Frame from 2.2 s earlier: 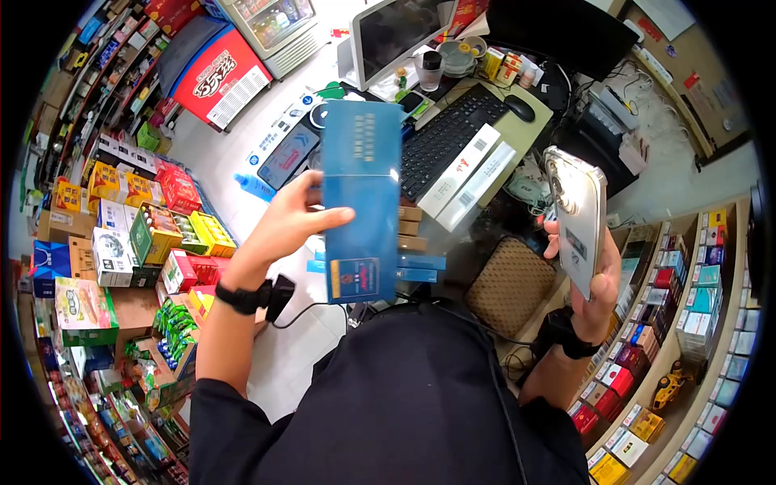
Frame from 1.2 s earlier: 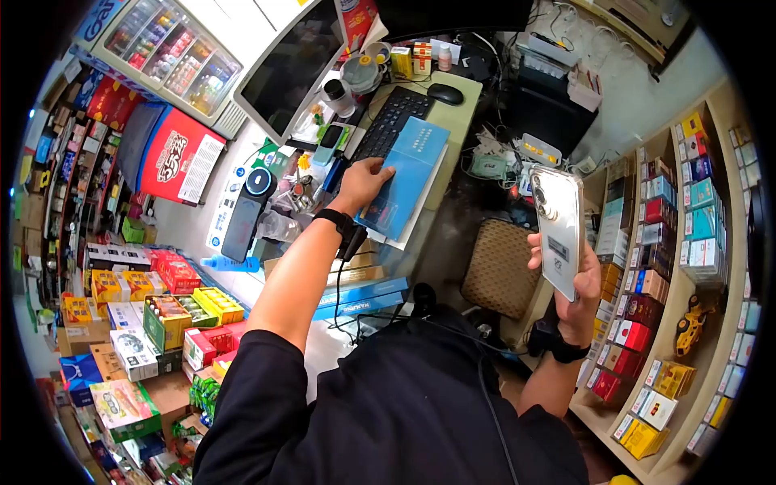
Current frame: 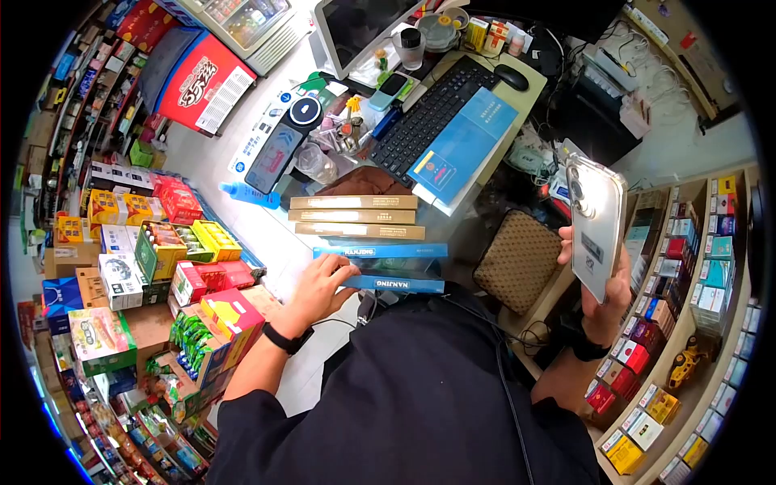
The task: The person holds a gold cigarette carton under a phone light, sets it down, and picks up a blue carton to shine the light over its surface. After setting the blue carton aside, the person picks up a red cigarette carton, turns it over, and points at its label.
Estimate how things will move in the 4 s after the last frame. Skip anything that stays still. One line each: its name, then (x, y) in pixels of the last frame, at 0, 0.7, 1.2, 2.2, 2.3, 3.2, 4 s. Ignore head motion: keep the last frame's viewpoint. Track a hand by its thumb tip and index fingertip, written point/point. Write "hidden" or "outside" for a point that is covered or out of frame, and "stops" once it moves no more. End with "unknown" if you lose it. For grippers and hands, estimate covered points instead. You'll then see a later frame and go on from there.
blue cigarette carton: (392, 285) (359, 223) (322, 211) (287, 227) (247, 234) (312, 266) (322, 260)
smartphone in clear case: (595, 226) (564, 193) (553, 180) (428, 159) (459, 146) (425, 260) (424, 276)
left hand: (354, 289)/(355, 273) (327, 268)/(328, 227) (296, 237)/(346, 211) (296, 252)/(375, 269) (259, 239)/(335, 219) (316, 276)/(296, 268) (324, 289)/(307, 282)
right hand: (618, 283)/(586, 214) (606, 290)/(561, 162) (602, 275)/(547, 151) (516, 280)/(470, 116) (557, 278)/(497, 109) (515, 332)/(451, 190) (513, 346)/(443, 199)

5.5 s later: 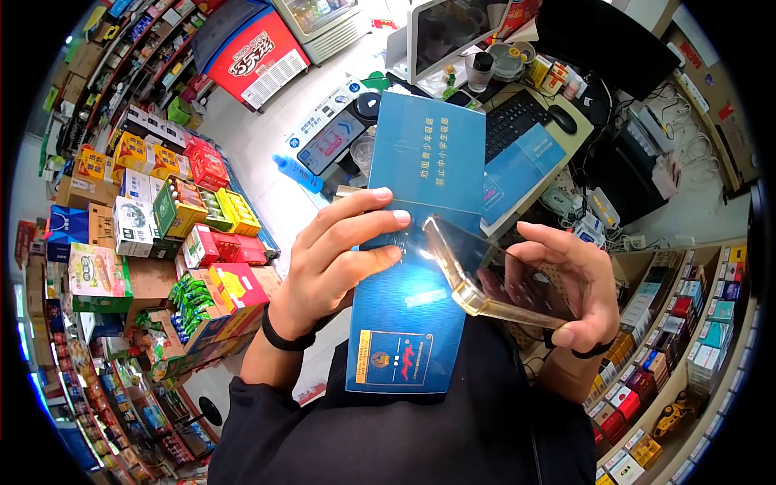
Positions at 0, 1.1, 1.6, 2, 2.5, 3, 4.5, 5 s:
smartphone in clear case: (500, 276) (501, 267) (503, 277) (502, 281) (507, 275) (547, 263) (563, 261) (561, 262)
left hand: (401, 263)/(395, 250) (400, 261)/(394, 248) (389, 264)/(384, 262) (391, 268)/(385, 263) (401, 274)/(395, 258) stops
right hand: (565, 339)/(523, 223) (561, 327)/(527, 214) (566, 341)/(527, 228) (562, 345)/(523, 234) (567, 336)/(530, 228) (582, 320)/(557, 236) (592, 317)/(570, 242) (591, 317)/(570, 243)

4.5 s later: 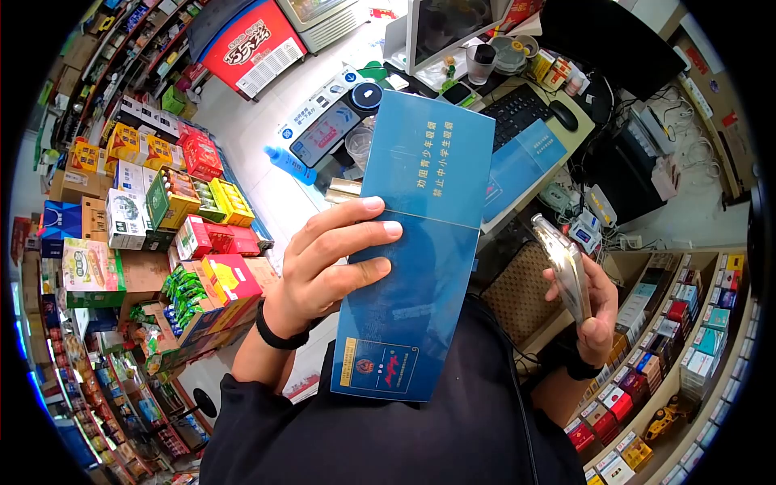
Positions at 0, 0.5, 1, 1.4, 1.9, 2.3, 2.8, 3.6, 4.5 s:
blue cigarette carton: (413, 250) (413, 249) (412, 252) (414, 254) (484, 221) (531, 183) (595, 222) (550, 168) (599, 159)
blue cigarette carton: hidden hidden hidden hidden (501, 256) (501, 256) (501, 256) (501, 256) (456, 262)
smartphone in clear case: (564, 267) (562, 267) (562, 269) (561, 270) (580, 263) (598, 263) (609, 267) (609, 289) (624, 278)
left hand: (393, 277)/(385, 263) (394, 278)/(387, 265) (394, 281)/(389, 265) (393, 277)/(387, 262) (354, 249)/(352, 247) (369, 227)/(368, 220) (390, 211)/(389, 193) (507, 155)/(497, 145) (399, 273)/(394, 253)
right hand: (591, 327)/(571, 246) (590, 327)/(570, 247) (592, 329)/(569, 249) (590, 330)/(570, 249) (612, 320)/(589, 247) (622, 323)/(604, 247) (624, 321)/(612, 256) (618, 329)/(613, 284) (637, 326)/(622, 262)

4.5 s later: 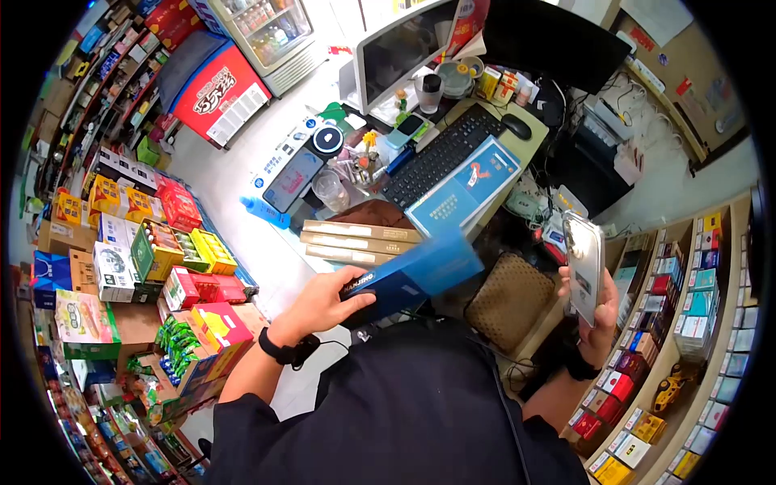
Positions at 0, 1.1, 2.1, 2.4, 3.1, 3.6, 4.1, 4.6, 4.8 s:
blue cigarette carton: (410, 279) (440, 229) (450, 243) (453, 246) (453, 249) (458, 255) (450, 242) (473, 239) (485, 246)
smartphone in clear case: (583, 267) (496, 234) (494, 246) (494, 245) (491, 241) (489, 241) (490, 230) (525, 243) (539, 244)
left hand: (372, 298)/(366, 281) (389, 317)/(362, 235) (391, 332)/(360, 251) (390, 332)/(359, 251) (387, 330)/(358, 248) (386, 321)/(362, 242) (390, 294)/(374, 236) (392, 288)/(379, 235) (396, 290)/(382, 235)
right hand: (603, 308)/(581, 253) (551, 311)/(529, 192) (554, 328)/(530, 198) (556, 336)/(529, 200) (551, 323)/(524, 196) (551, 320)/(520, 198) (527, 281)/(513, 212) (548, 287)/(541, 230) (558, 289)/(556, 235)

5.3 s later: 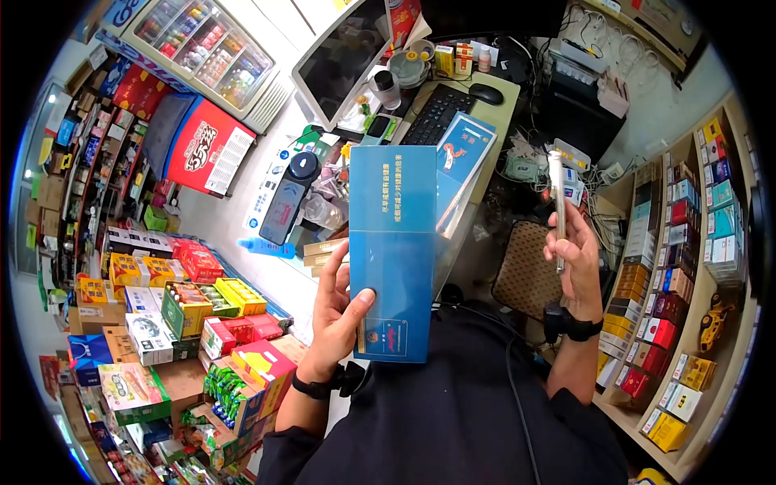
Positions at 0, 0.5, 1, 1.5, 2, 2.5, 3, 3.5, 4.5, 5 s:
blue cigarette carton: (393, 252) (400, 248) (388, 244) (361, 249) (321, 283) (403, 298) (394, 287) (392, 286) (343, 301) (343, 301)
smartphone in clear case: (558, 210) (543, 233) (548, 228) (543, 237) (532, 264) (532, 202) (534, 170) (526, 162) (431, 201) (415, 230)
left hand: (373, 292)/(347, 238) (380, 287)/(356, 231) (374, 284)/(350, 230) (348, 294)/(323, 241) (300, 326)/(283, 284) (369, 320)/(378, 299) (375, 296)/(383, 279) (380, 296)/(368, 267) (406, 253)/(391, 214) (379, 245)/(356, 205)
right hand: (559, 241)/(558, 197) (535, 280)/(531, 213) (571, 227)/(553, 210) (547, 230)/(541, 220) (558, 260)/(529, 242) (532, 240)/(524, 196) (533, 214)/(527, 167) (518, 204)/(517, 158) (454, 218)/(427, 190) (435, 263)/(407, 217)

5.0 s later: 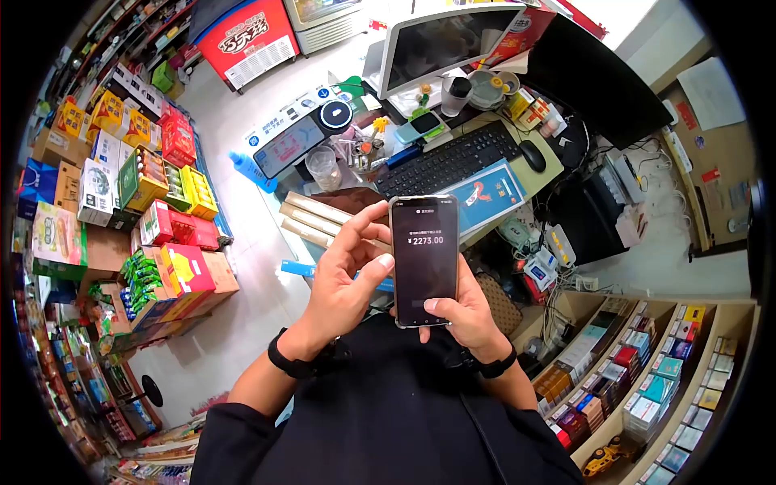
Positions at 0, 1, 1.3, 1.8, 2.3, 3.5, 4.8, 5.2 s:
smartphone in clear case: (426, 261) (412, 260) (410, 264) (395, 274) (385, 275) (347, 289) (201, 279) (272, 305)
left hand: (389, 260)/(386, 204) (385, 258)/(374, 193) (387, 268)/(370, 198) (379, 245)/(355, 211) (373, 243)/(346, 215) (308, 295)/(375, 264) (168, 269)/(233, 274) (181, 270)/(234, 287)
right hand: (428, 303)/(423, 243) (422, 304)/(411, 245) (420, 302)/(409, 247) (414, 303)/(396, 256) (404, 304)/(388, 262) (393, 268)/(343, 275) (222, 317)/(212, 304) (266, 347)/(263, 327)

